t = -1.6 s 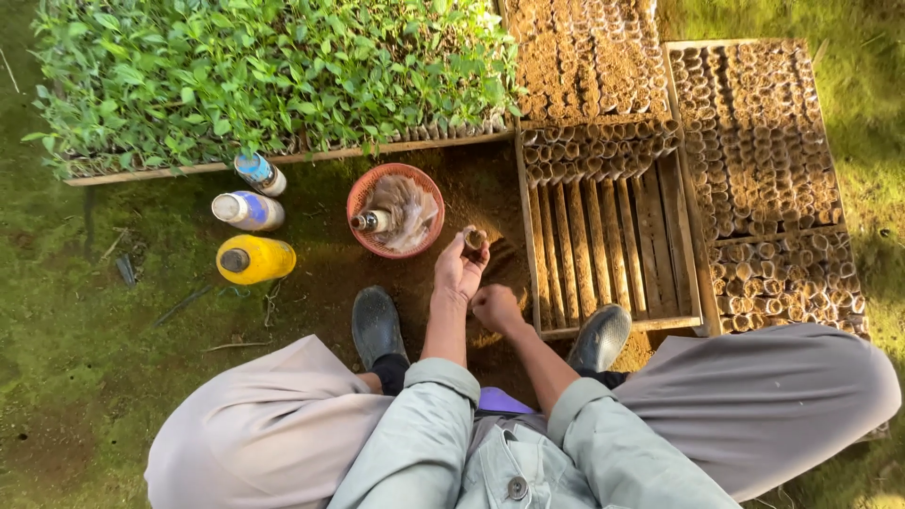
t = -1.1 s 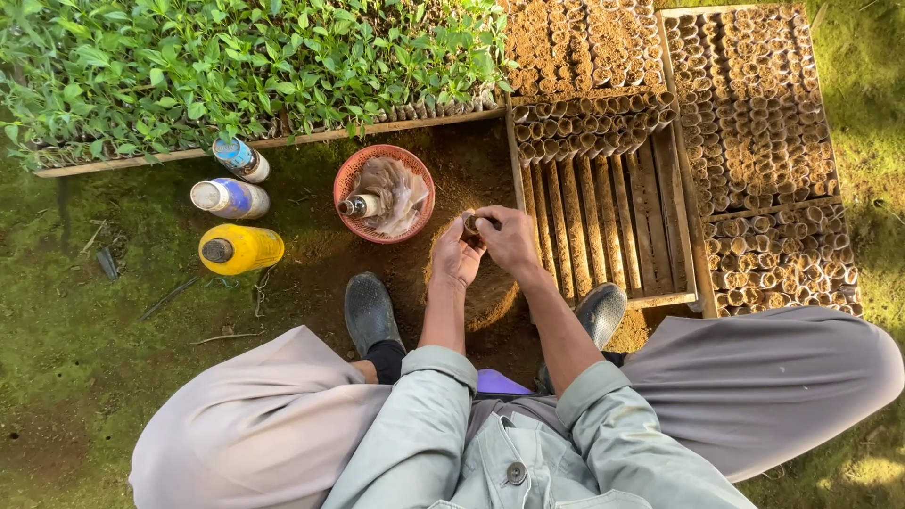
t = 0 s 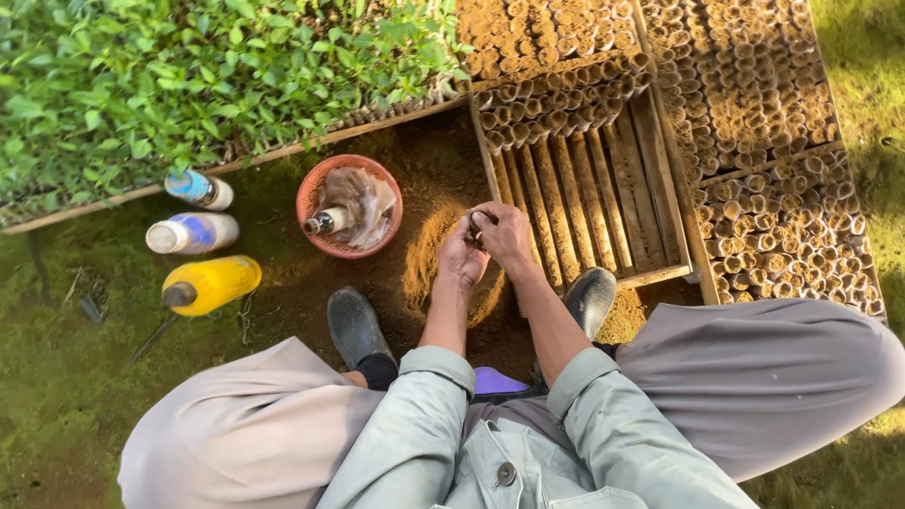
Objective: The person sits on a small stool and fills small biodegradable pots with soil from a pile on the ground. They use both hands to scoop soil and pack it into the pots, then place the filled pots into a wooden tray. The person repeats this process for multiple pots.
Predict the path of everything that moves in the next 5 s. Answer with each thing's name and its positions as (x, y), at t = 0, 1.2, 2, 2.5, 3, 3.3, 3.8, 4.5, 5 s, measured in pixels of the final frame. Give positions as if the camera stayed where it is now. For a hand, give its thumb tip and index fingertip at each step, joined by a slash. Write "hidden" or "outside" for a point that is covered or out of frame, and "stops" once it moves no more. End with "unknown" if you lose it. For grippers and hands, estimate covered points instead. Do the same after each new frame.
small translucent seedling pot: (477, 230) (620, 118) (600, 97) stops
left hand: (461, 215)/(470, 218) (609, 130)/(600, 138) (500, 201)/(499, 196) (395, 240)/(400, 240) (350, 238)/(353, 234) (333, 233)/(333, 230) (333, 235)/(333, 233) (341, 232)/(344, 229) (336, 241)/(333, 238)
right hand: (474, 215)/(470, 212) (623, 106)/(619, 105) (578, 156)/(583, 150) (426, 227)/(422, 222) (359, 202)/(363, 201) (338, 205)/(344, 206) (339, 202)/(344, 207) (363, 199)/(359, 208) (355, 214)/(350, 204)

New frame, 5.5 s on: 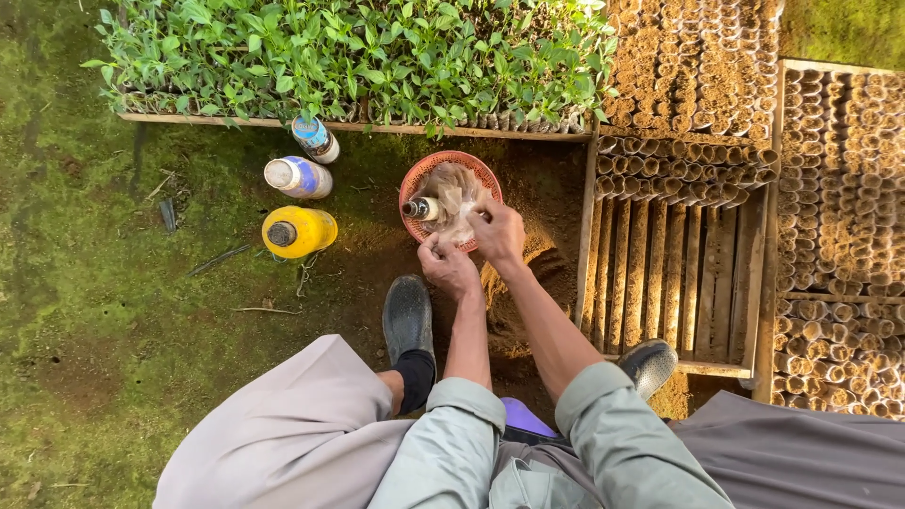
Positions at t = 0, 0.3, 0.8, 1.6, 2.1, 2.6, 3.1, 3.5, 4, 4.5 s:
small translucent seedling pot: (474, 219) (515, 240) (556, 270) (552, 271) (552, 269) (540, 262) (540, 264) (533, 268) (548, 271) (548, 269)
left hand: (442, 241)/(437, 232) (500, 229)/(504, 222) (547, 256)/(546, 255) (539, 256)/(536, 256) (544, 255)/(542, 253) (529, 250)/(536, 249) (530, 250)/(538, 250) (525, 254)/(533, 251) (531, 256)/(538, 254) (533, 257)/(543, 255)
right hand: (470, 218)/(469, 214) (525, 238)/(522, 242) (563, 262)/(566, 260) (570, 269)/(566, 269) (568, 266)/(566, 267) (546, 278)/(561, 254) (501, 320)/(502, 318) (570, 284)/(566, 281) (571, 270)/(565, 263) (571, 271)/(561, 264)

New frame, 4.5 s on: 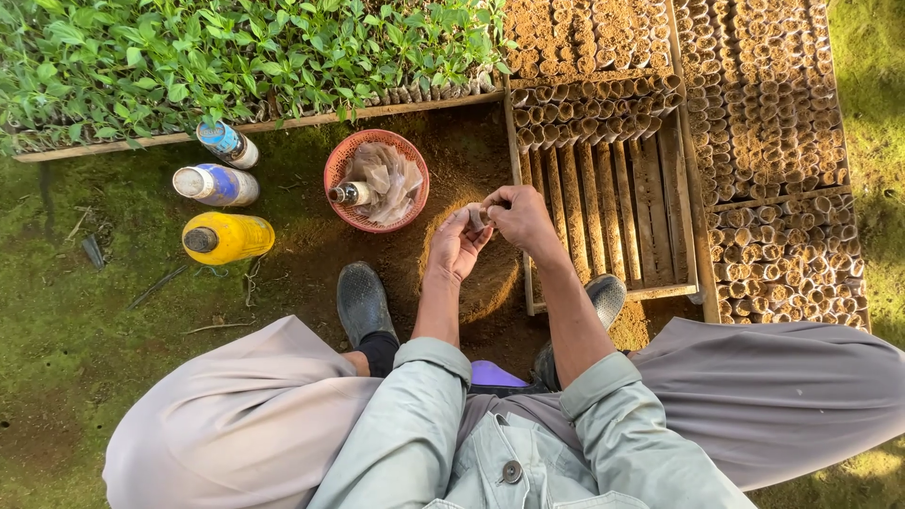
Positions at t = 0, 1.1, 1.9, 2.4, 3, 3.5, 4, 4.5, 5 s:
small translucent seedling pot: (477, 218) (475, 216) (475, 215) (473, 222) (454, 218) (450, 215) (459, 217) (463, 216) (467, 215)
left hand: (463, 211)/(472, 208) (461, 209)/(471, 208) (463, 208)/(473, 206) (460, 210)/(471, 208) (437, 208)/(454, 203) (433, 205)/(451, 199) (439, 205)/(456, 200) (445, 204)/(462, 197) (448, 205)/(464, 198)
right hand: (494, 211)/(484, 207) (495, 218)/(481, 211) (479, 223)/(479, 223) (481, 225)/(472, 211) (482, 234)/(485, 216) (454, 285)/(459, 287) (478, 213)/(485, 217) (469, 212)/(470, 217) (480, 209)/(478, 209)

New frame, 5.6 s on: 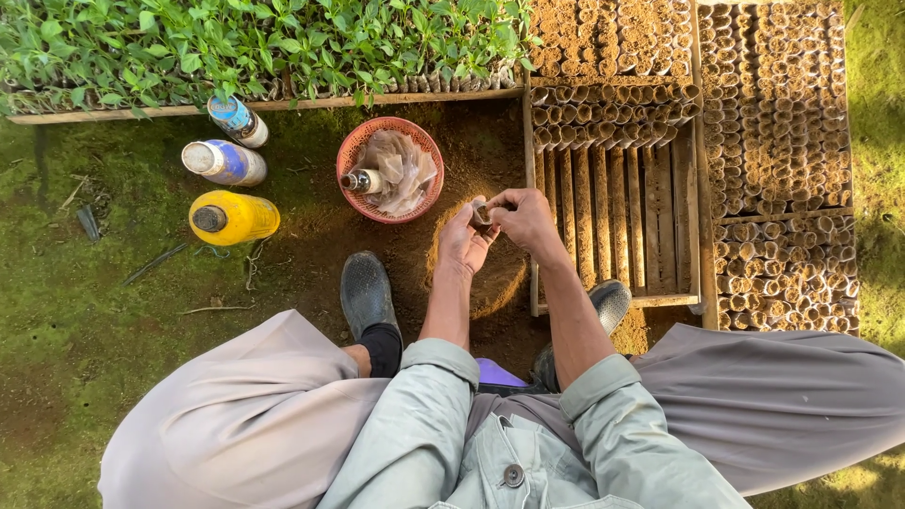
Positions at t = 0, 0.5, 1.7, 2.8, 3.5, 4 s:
right hand: (497, 219)/(486, 211) (494, 208)/(488, 203) (492, 202)/(497, 188) (460, 288)/(459, 287) (491, 204)/(485, 196) (487, 204)/(477, 198)

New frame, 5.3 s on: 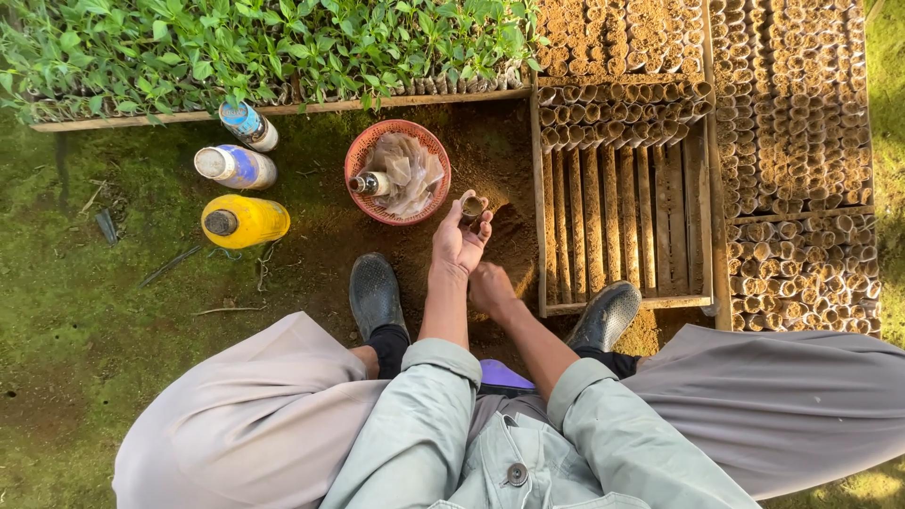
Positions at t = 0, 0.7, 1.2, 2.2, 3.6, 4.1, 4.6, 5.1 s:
small translucent seedling pot: (472, 208) (480, 211) (482, 214) (571, 212) (696, 152) (680, 126) stops
left hand: (453, 200)/(468, 191) (463, 197)/(476, 189) (468, 198)/(477, 188) (574, 185)/(580, 194) (702, 142)/(684, 165) (546, 213)/(549, 214) (428, 219)/(444, 228) (367, 209)/(390, 206)
right hand: (477, 281)/(475, 280) (492, 201)/(490, 191) (485, 207)/(493, 196) (583, 203)/(582, 197) (707, 141)/(711, 133) (619, 188)/(618, 180) (464, 225)/(476, 243) (387, 159)/(390, 158)

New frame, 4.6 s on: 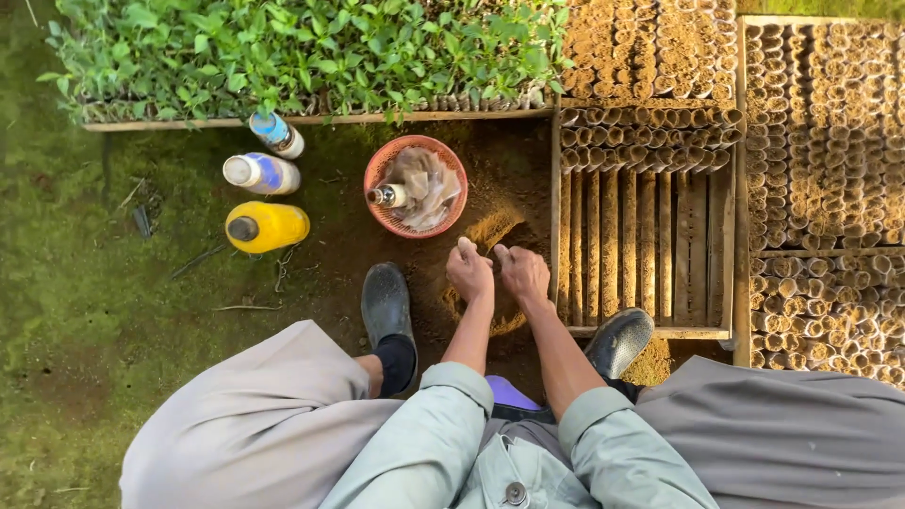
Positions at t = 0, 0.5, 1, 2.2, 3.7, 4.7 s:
small translucent seedling pot: hidden hidden hidden (413, 194) (524, 236) (526, 244)
left hand: (462, 240)/(477, 249) (405, 227)/(427, 225) (406, 222)/(425, 220) (384, 211)/(391, 206) (516, 227)/(506, 221) (513, 231)/(506, 223)
right hand: (497, 247)/(507, 265) (428, 179)/(430, 178) (435, 177)/(436, 178) (424, 196)/(425, 188) (537, 235)/(536, 242) (533, 249)/(532, 252)

